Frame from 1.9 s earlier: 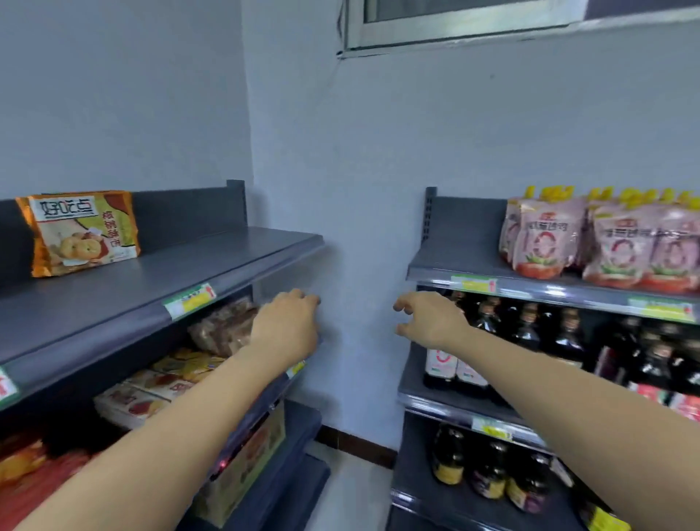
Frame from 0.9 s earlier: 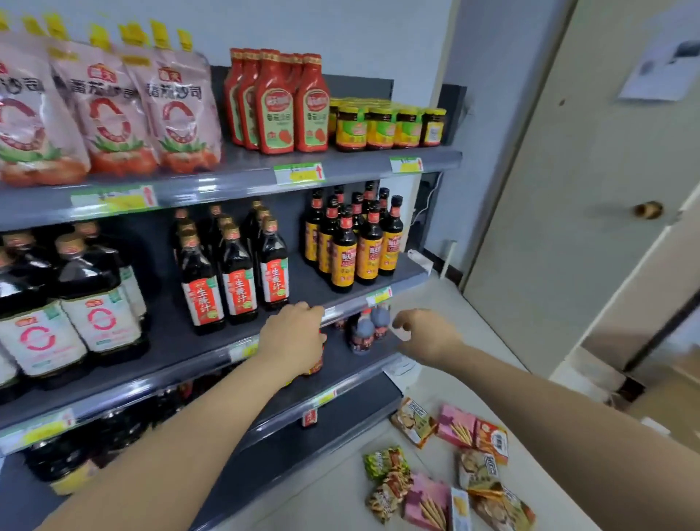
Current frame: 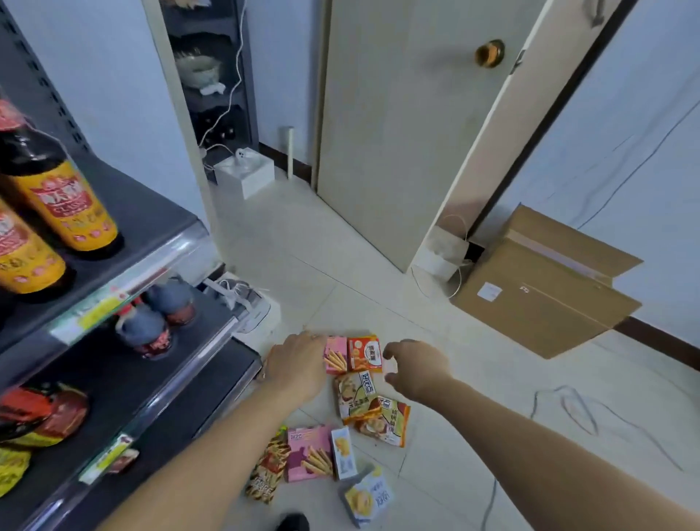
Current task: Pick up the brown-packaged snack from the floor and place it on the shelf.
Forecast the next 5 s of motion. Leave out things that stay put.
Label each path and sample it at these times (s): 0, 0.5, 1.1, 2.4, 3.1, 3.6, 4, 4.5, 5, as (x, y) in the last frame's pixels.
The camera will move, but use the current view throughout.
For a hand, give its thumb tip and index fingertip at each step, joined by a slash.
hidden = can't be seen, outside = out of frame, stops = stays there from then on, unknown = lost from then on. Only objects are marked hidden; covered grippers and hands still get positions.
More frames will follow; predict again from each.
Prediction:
brown walnut cookie packet: (355, 395) (355, 395) (360, 395) (330, 326) outside hidden hidden hidden hidden
left hand: (320, 355)/(322, 347) (346, 353)/(346, 349) (346, 392)/(347, 375) (292, 332)/(301, 323) outside unknown
right hand: (390, 369)/(386, 356) (391, 372)/(391, 367) (369, 410)/(372, 415) (355, 305)/(349, 295) (137, 423)/(52, 420) unknown

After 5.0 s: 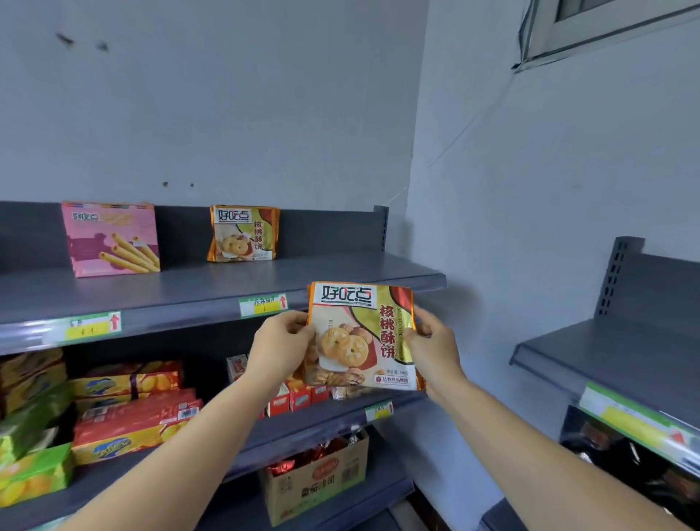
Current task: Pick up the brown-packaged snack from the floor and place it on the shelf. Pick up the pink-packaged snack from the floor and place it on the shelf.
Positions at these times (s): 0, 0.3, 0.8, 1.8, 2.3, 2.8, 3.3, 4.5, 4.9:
brown walnut cookie packet: (362, 336) (331, 274) (284, 235) (253, 237) (255, 235) (245, 236) (245, 236) hidden hidden
left hand: (308, 323)/(315, 319) (287, 264)/(291, 262) (247, 233)/(256, 228) (229, 241)/(226, 235) (235, 245)/(229, 245) (292, 259)/(294, 251) (378, 333)/(381, 326) unknown
right hand: (408, 328)/(398, 302) (369, 269)/(366, 250) (315, 228)/(311, 214) (277, 235)/(273, 227) (286, 245)/(293, 232) (328, 265)/(333, 256) (427, 358)/(440, 340) unknown

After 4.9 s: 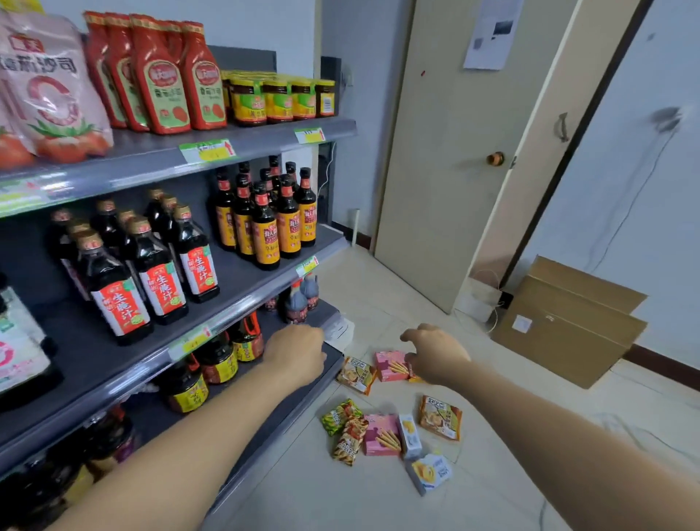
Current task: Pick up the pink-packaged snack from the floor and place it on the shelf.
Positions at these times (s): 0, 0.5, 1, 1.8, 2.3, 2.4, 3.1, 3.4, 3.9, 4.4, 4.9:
pink egg roll box: (393, 366) (393, 366) (393, 366) (393, 366) (391, 365) (391, 366) (400, 355) (406, 321) (407, 259) (374, 211) (310, 224)
left hand: (325, 348)/(312, 345) (374, 320)/(371, 321) (391, 307)/(389, 311) (385, 350)/(383, 351) (383, 372)/(378, 366) (385, 375)/(378, 368) (389, 351)/(389, 352) (394, 316)/(394, 315) (392, 250)/(397, 248) (369, 207)/(358, 199) (299, 229)/(282, 220)
right hand: (408, 351)/(402, 332) (438, 330)/(433, 322) (433, 319)/(431, 315) (411, 352)/(411, 351) (404, 371)/(401, 365) (403, 371)/(399, 363) (413, 352)/(412, 355) (421, 316)/(418, 318) (426, 244)/(422, 251) (400, 193)/(394, 197) (342, 200)/(335, 204)

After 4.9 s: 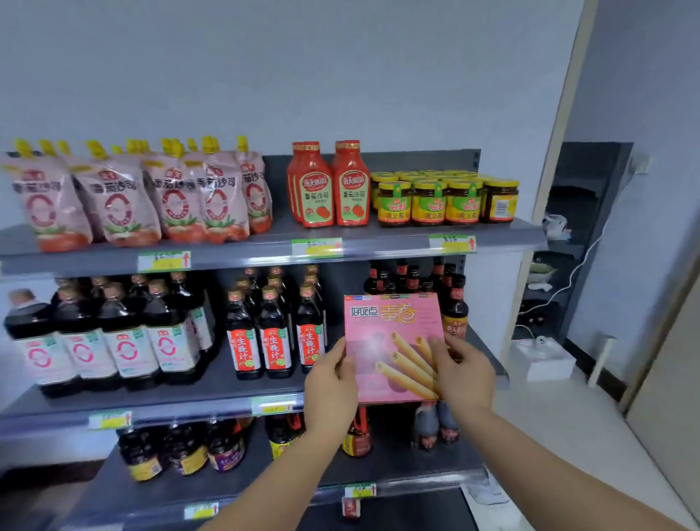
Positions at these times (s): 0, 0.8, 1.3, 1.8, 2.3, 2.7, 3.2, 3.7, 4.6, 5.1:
pink egg roll box: (395, 348) outside outside outside hidden hidden hidden hidden hidden hidden
left hand: (345, 353)/(342, 333) outside outside unknown
right hand: (435, 336)/(433, 336) (17, 282)/(21, 278) outside outside unknown

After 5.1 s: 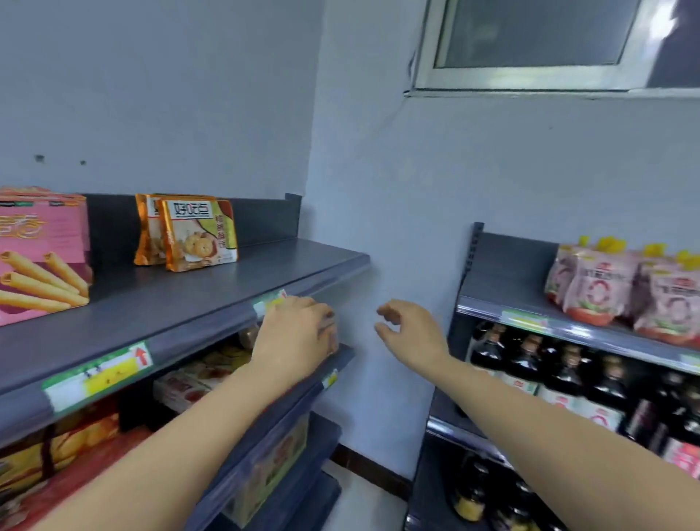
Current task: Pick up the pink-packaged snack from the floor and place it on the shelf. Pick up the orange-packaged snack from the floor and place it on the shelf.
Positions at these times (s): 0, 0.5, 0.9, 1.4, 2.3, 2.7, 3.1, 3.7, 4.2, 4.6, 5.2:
left hand: (333, 323)/(333, 312) outside/(687, 465) outside outside outside outside outside outside outside outside outside
right hand: (378, 327)/(377, 314) outside outside outside unknown

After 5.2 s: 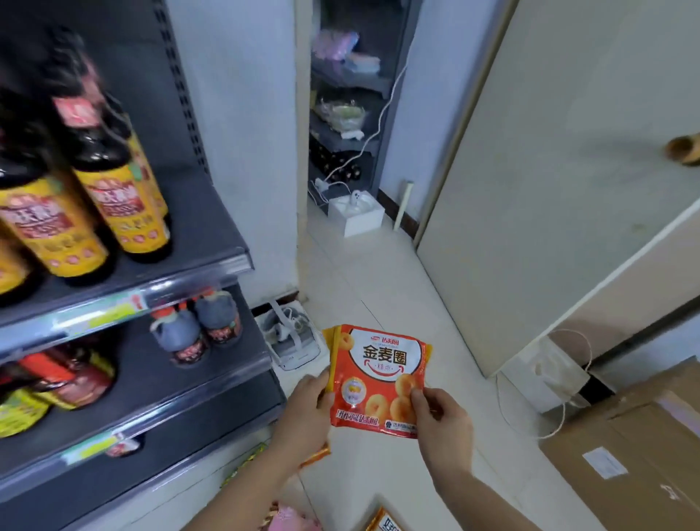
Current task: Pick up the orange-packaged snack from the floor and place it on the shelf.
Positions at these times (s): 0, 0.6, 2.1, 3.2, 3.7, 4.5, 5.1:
orange ring biscuit packet: (377, 380) outside hidden hidden hidden hidden hidden
left hand: (334, 384)/(346, 370) outside unknown
right hand: (417, 390)/(413, 396) outside unknown

